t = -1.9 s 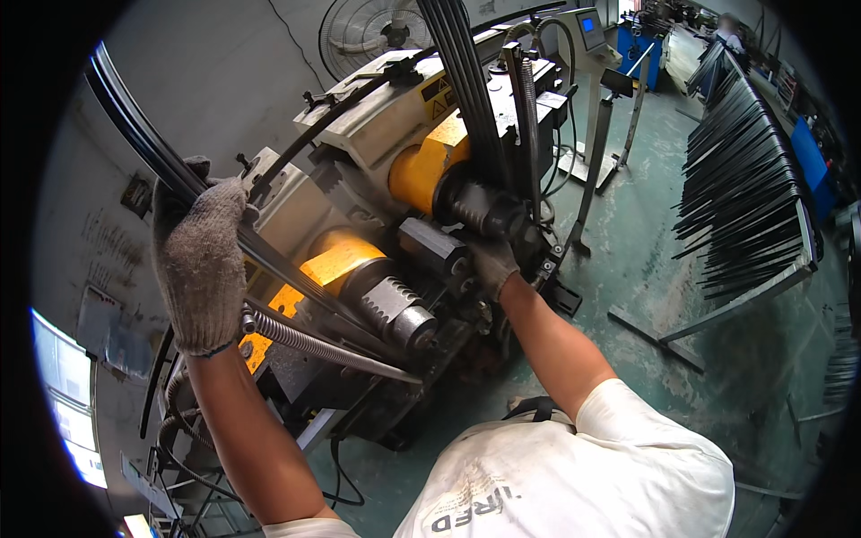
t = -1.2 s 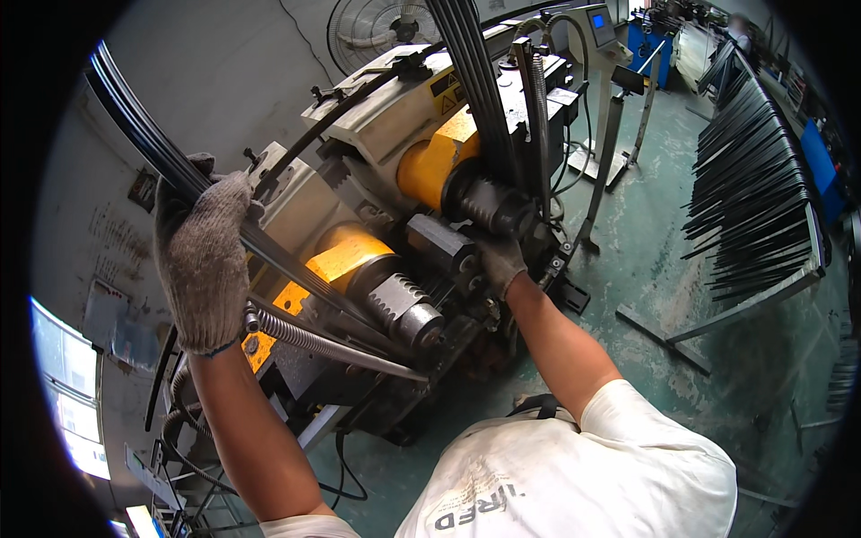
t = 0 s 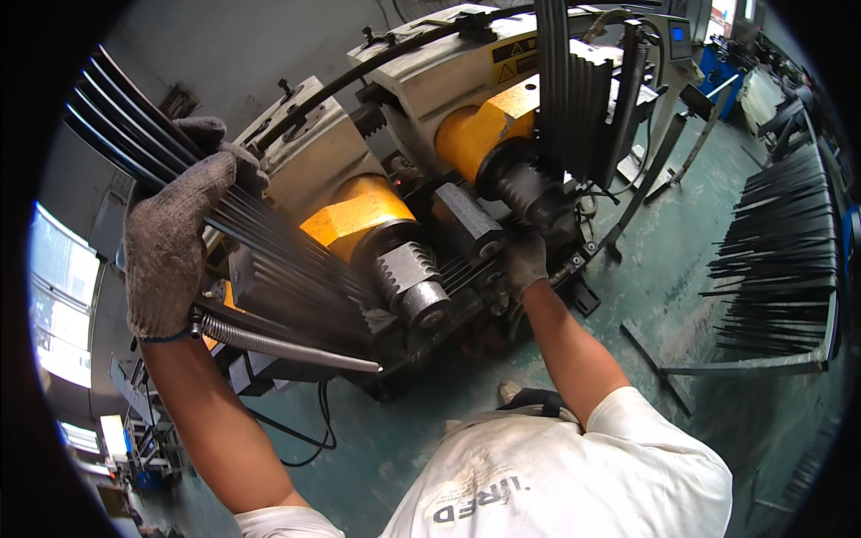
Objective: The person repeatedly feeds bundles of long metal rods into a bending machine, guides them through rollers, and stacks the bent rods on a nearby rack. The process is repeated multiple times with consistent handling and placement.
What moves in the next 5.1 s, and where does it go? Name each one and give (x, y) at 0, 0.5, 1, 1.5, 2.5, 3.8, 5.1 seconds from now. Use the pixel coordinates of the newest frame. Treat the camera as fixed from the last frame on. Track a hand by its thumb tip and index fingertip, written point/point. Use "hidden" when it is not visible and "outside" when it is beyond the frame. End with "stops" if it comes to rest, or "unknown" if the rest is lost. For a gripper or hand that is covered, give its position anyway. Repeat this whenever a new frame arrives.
bundle of black metal rods: (465, 272) (467, 271) (480, 280) (469, 494) hidden hidden hidden
left hand: (217, 170)/(224, 166) (204, 193)/(226, 168) (219, 175)/(247, 139) outside unknown
right hand: (496, 237)/(489, 224) (501, 230)/(499, 220) (518, 221)/(510, 217) (504, 341)/(491, 336) unknown

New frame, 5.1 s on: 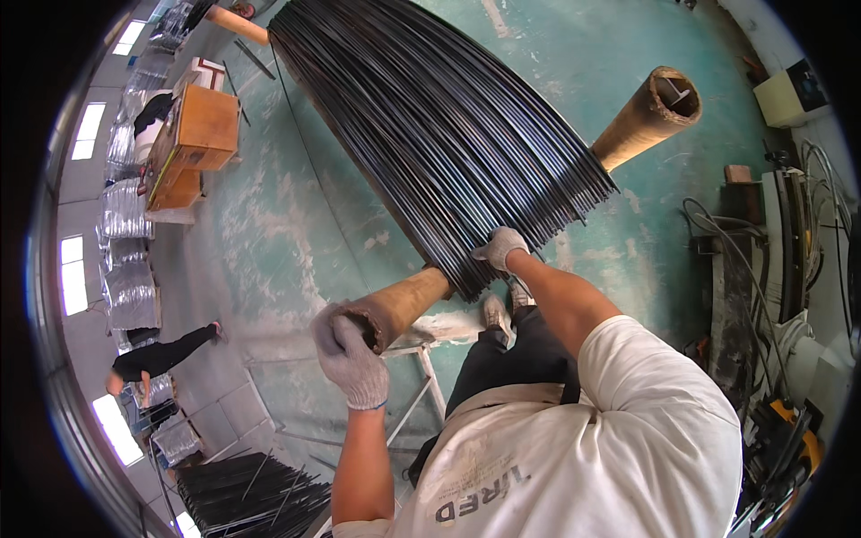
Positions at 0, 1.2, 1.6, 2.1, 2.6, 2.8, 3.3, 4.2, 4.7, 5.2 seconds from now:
bundle of black metal rods: hidden (488, 312) (657, 409) (761, 451) (778, 461) (778, 459) (778, 451) (775, 434) (793, 429) (794, 394)
left hand: (338, 319)/(340, 309) (488, 268)/(493, 278) (692, 316)/(699, 311) (838, 350)/(841, 341) (833, 279)/(831, 288) (833, 302)/(831, 313) (838, 317)/(835, 327) (833, 337)/(829, 340) (832, 332)/(830, 331) (835, 174)/(832, 180)
right hand: (475, 254)/(492, 243) (591, 476)/(595, 484) (655, 512)/(659, 514) (722, 493)/(724, 489) (752, 503)/(757, 497) (757, 500)/(761, 491) (762, 484)/(763, 477) (720, 490)/(718, 483) (729, 464)/(727, 460) (689, 442)/(687, 444)

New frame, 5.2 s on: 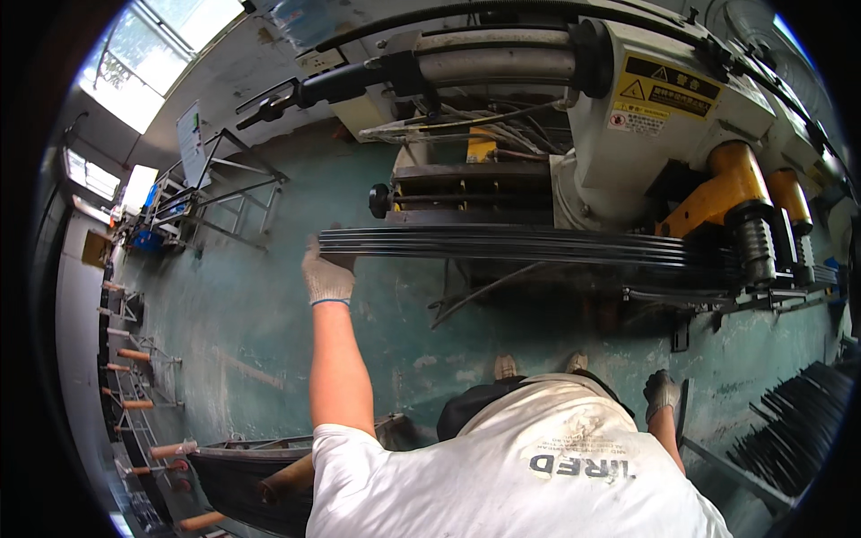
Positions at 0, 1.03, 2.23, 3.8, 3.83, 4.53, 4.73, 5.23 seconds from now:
bundle of black metal rods: (619, 250) (657, 314) (748, 264) (770, 272) (771, 272) (771, 279) (769, 276) (777, 273)
left hand: (309, 234)/(327, 222) (492, 307)/(490, 284) (458, 238)/(457, 224) unknown
right hand: (660, 372)/(660, 375) (676, 341)/(672, 345) (773, 266)/(764, 260) (772, 236)/(768, 230) (771, 236)/(767, 230) (775, 241)/(768, 234) (775, 241)/(769, 233) (762, 240)/(757, 230)

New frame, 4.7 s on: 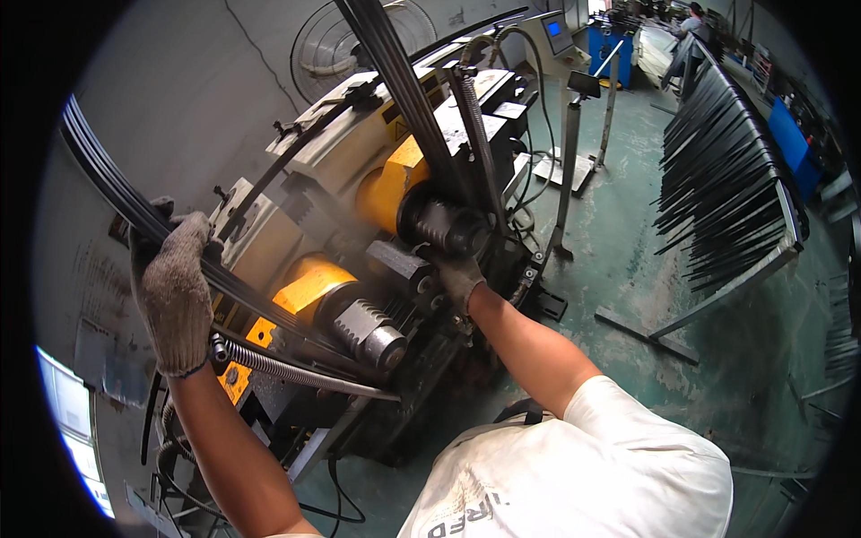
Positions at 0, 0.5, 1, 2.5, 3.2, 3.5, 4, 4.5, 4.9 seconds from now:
bundle of black metal rods: (414, 317) (410, 312) (413, 315) (487, 390) outside hidden hidden hidden hidden
left hand: (194, 240)/(195, 221) (168, 232)/(165, 223) (197, 307)/(202, 276) (281, 512)/(272, 521) unknown
right hand: (422, 249)/(421, 242) (422, 257)/(417, 252) (430, 271)/(422, 264) (483, 298)/(465, 302) outside unknown

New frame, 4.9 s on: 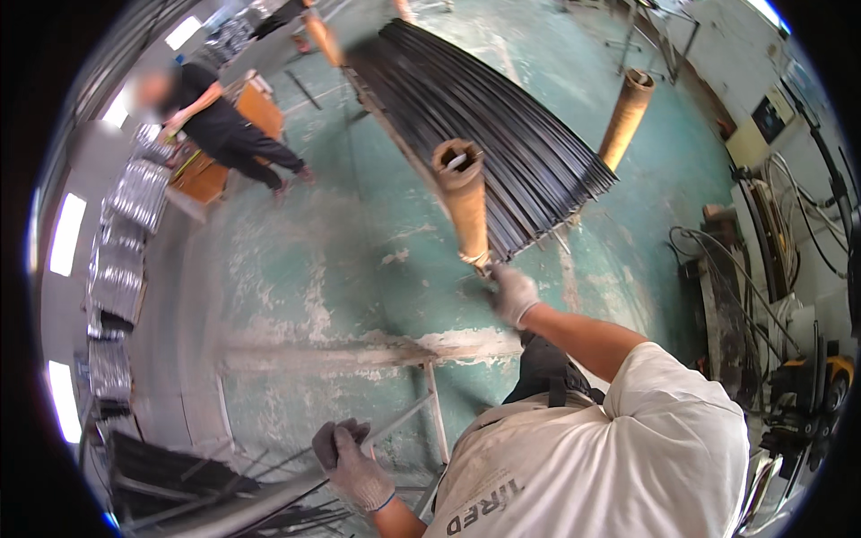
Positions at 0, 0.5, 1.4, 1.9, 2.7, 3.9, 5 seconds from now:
left hand: (337, 432)/(334, 426) (442, 139)/(438, 136) (461, 138)/(458, 140) (460, 140)/(456, 140) (328, 350)/(329, 349) (211, 272)/(215, 272) (168, 232)/(170, 233)
right hand: (484, 293)/(488, 272) (536, 207)/(560, 190) (539, 213)/(548, 210) (549, 213)/(554, 210) (500, 268)/(507, 263) (223, 205)/(230, 201) (178, 183)/(180, 181)

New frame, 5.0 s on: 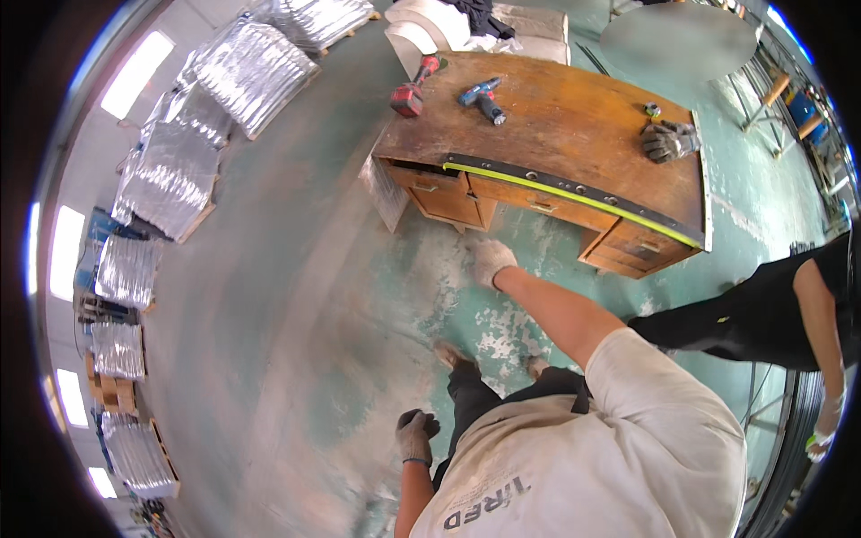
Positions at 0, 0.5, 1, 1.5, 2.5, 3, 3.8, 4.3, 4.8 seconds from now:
wooden desk drawer: (425, 182) (416, 182) (416, 195) (415, 198) (415, 198) (415, 198) (415, 198) (415, 198) (416, 208)
roll of masking tape: hidden hidden (418, 180) (416, 193) (590, 205) (588, 214) (586, 208) (478, 202) (418, 201)
left hand: (421, 412)/(421, 409) (340, 323)/(340, 321) (351, 273)/(354, 274) (331, 251)/(333, 250) (380, 235)/(385, 235) (380, 233)/(383, 231) (382, 226)/(386, 227) (372, 231)/(376, 234) (341, 262)/(344, 263)
right hand: (473, 264)/(470, 248) (438, 198)/(439, 178) (426, 222)/(428, 222) (425, 197)/(435, 203) (578, 206)/(571, 210) (574, 212)/(567, 216) (573, 204)/(563, 208) (476, 206)/(475, 218) (402, 228)/(403, 240)

